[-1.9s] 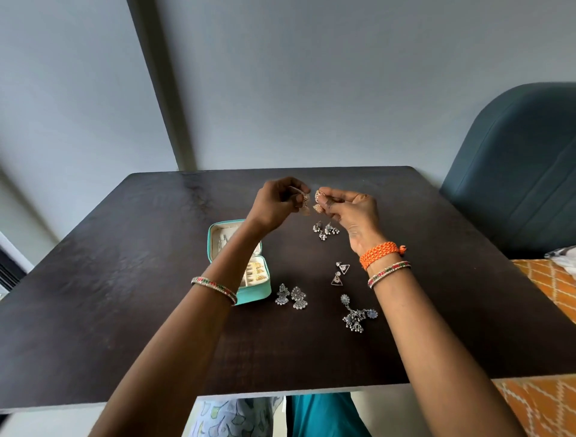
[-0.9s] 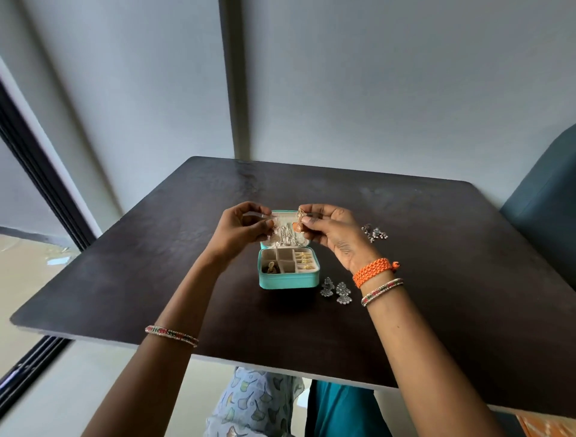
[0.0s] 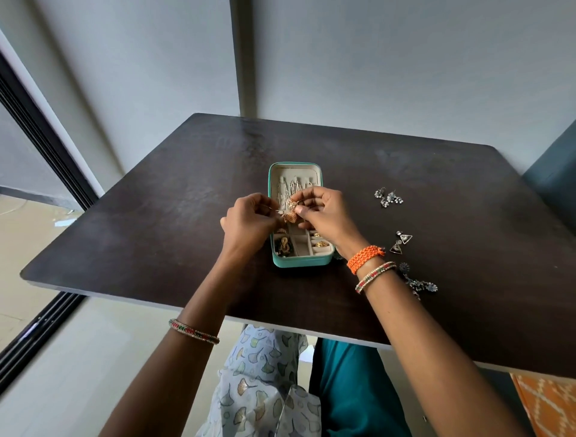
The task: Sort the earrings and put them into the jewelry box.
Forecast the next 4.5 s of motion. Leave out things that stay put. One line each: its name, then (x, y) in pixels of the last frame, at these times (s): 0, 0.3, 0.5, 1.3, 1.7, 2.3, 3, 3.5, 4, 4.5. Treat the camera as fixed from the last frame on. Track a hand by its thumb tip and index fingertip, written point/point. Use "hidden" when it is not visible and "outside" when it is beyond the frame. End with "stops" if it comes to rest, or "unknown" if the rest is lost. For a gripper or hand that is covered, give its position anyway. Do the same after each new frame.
gold drop earring: (292, 212) (291, 213) (287, 217) (284, 224) stops
silver flower-stud dangle earring: (382, 197) (382, 197) (382, 197) (382, 197) (382, 197) (382, 197) (382, 197) (382, 200) (388, 166) (364, 190)
silver flower-stud dangle earring: (394, 198) (394, 198) (394, 198) (394, 198) (394, 198) (394, 198) (394, 198) (399, 198) (416, 153) (363, 225)
left hand: (287, 218)/(280, 210) (279, 217)/(277, 214) (274, 215)/(273, 214) (275, 218)/(275, 216) (273, 216)/(275, 215) (315, 177)/(317, 177) (392, 187)/(384, 188) (385, 178)/(377, 181) (393, 141)/(386, 142) (372, 161)/(369, 167)
right hand: (297, 209)/(292, 201) (294, 209)/(291, 201) (291, 212)/(287, 204) (285, 216)/(288, 214) (289, 208)/(290, 210) (386, 180)/(385, 182) (392, 189)/(396, 193) (392, 187)/(395, 189) (415, 147)/(416, 147) (369, 170)/(363, 167)

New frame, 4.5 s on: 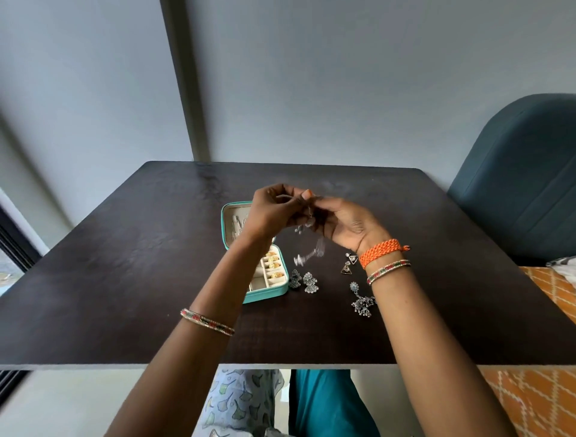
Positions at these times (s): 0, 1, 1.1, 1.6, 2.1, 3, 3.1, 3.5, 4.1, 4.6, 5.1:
silver flower-stud dangle earring: (304, 222) (317, 264) (305, 254) (315, 234) (273, 265) (270, 273) (269, 275) (254, 280) hidden hidden hidden
silver flower-stud dangle earring: (310, 253) (318, 288) (323, 290) (331, 219) (285, 249) (280, 256) (279, 256) (269, 262) (262, 255) hidden hidden
left hand: (308, 195)/(306, 201) (316, 233)/(312, 240) (313, 231)/(311, 239) (316, 199)/(318, 210) (271, 245)/(270, 249) (263, 260)/(258, 266) (261, 261)/(257, 266) (245, 265)/(250, 260) (261, 251)/(263, 254) (262, 267)/(255, 270) (277, 252)/(278, 250)
right hand: (309, 202)/(303, 201) (331, 297)/(330, 296) (327, 281)/(328, 283) (334, 214)/(324, 205) (285, 240)/(283, 237) (279, 250)/(276, 247) (280, 250)/(276, 247) (264, 266)/(264, 262) (259, 255)/(256, 251) (272, 254)/(264, 250) (316, 249)/(310, 253)

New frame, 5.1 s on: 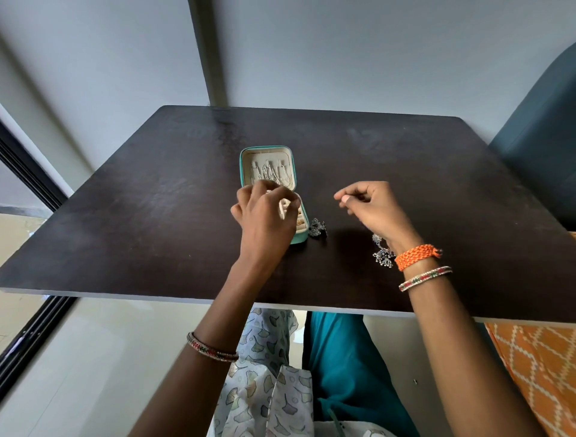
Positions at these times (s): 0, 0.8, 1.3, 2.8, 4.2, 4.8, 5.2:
silver fan-shaped earring: (314, 230) (316, 229) (325, 215) (324, 179) (278, 196) (272, 201) (271, 201)
silver fan-shaped earring: (320, 226) (346, 217) (355, 212) (336, 178) (289, 196) (280, 199) (278, 201)
left hand: (298, 198)/(298, 197) (319, 210)/(319, 206) (318, 207)/(322, 208) (322, 162)/(315, 173) (276, 185)/(273, 190) (269, 192)/(268, 187) (266, 196)/(266, 192)
right hand: (339, 198)/(333, 201) (351, 209)/(354, 215) (342, 220)/(346, 215) (335, 170)/(330, 165) (293, 188)/(290, 185) (284, 193)/(280, 186) (278, 192)/(275, 186)

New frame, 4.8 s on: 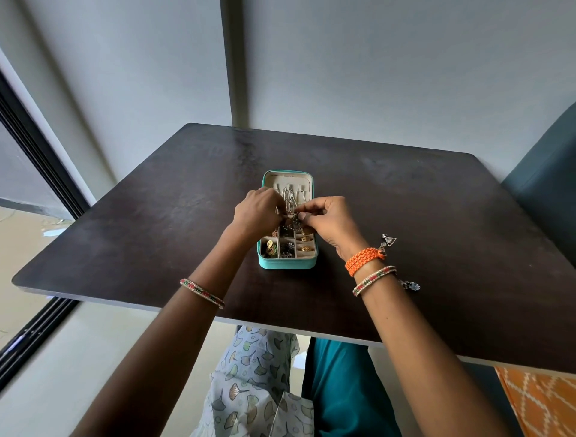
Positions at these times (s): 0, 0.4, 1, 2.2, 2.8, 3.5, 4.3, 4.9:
small triangle earring: (383, 248) (383, 248) hidden (379, 242) (317, 188) (287, 226) hidden hidden
small triangle earring: (389, 240) (389, 240) (389, 240) (386, 237) (336, 177) (301, 213) (286, 229) hidden
left hand: (285, 214)/(284, 209) (281, 218)/(281, 214) (280, 204)/(283, 204) (381, 233)/(376, 234) (320, 183)/(319, 188) (289, 219)/(281, 220) (273, 214)/(272, 222) (374, 255)/(382, 248)
right hand: (300, 216)/(296, 210) (294, 215)/(291, 209) (300, 208)/(300, 205) (381, 225)/(380, 229) (343, 181)/(339, 182) (305, 211)/(302, 209) (288, 228)/(286, 224) (412, 247)/(401, 244)

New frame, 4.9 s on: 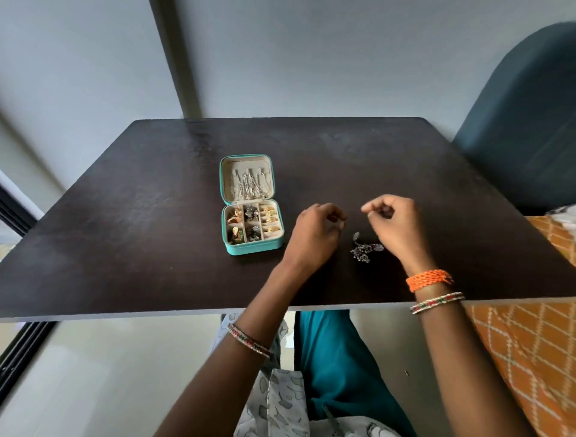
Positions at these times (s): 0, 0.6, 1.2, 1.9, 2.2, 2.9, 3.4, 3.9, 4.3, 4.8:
long silver chandelier earring: (359, 247) (360, 250) (348, 190) (300, 141) (294, 143) (279, 154) (228, 218) (232, 228) (230, 232) (228, 235)
long silver chandelier earring: (371, 248) (370, 248) (357, 191) (309, 139) (300, 142) (293, 153) (241, 204) (244, 207) (227, 214) (231, 227)
left hand: (338, 224)/(344, 217) (352, 229)/(355, 230) (342, 178)/(339, 182) (300, 118)/(293, 119) (296, 118)/(295, 116) (267, 141)/(269, 140) (222, 198)/(224, 199) (230, 213)/(230, 216) (222, 223)/(227, 221) (223, 228)/(230, 229)
right hand: (372, 212)/(362, 210) (375, 237)/(375, 239) (366, 173)/(360, 168) (312, 114)/(317, 99) (307, 116)/(318, 96) (295, 137)/(298, 121) (246, 189)/(244, 173) (251, 195)/(247, 178) (230, 201)/(229, 187) (237, 216)/(238, 209)

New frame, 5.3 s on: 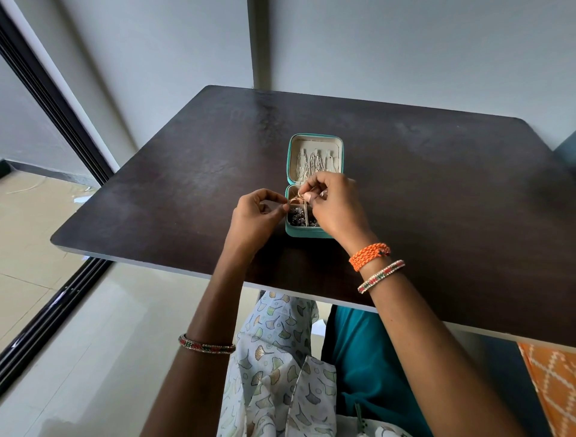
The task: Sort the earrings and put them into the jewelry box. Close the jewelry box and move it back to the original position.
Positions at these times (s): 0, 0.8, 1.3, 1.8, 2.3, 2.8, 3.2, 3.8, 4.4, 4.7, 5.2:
teal jewelry box: (314, 187) (314, 187) (314, 187) (314, 187) (330, 165) (330, 180) stops
left hand: (289, 204)/(288, 202) (271, 170)/(281, 179) (310, 156)/(303, 158) (301, 153)/(308, 141) (306, 143)/(309, 144) (300, 162)/(306, 152) (304, 165)/(306, 157) (319, 161)/(312, 146) (297, 160)/(304, 158) (295, 158)/(294, 159) (298, 162)/(314, 162)
right hand: (308, 195)/(301, 194) (358, 178)/(353, 177) (346, 162)/(349, 155) (348, 160)/(352, 149) (353, 163)/(356, 150) (365, 179)/(353, 160) (339, 173)/(346, 156) (352, 158)/(334, 158) (331, 171)/(334, 147) (317, 200)/(327, 152) (319, 200)/(322, 159)

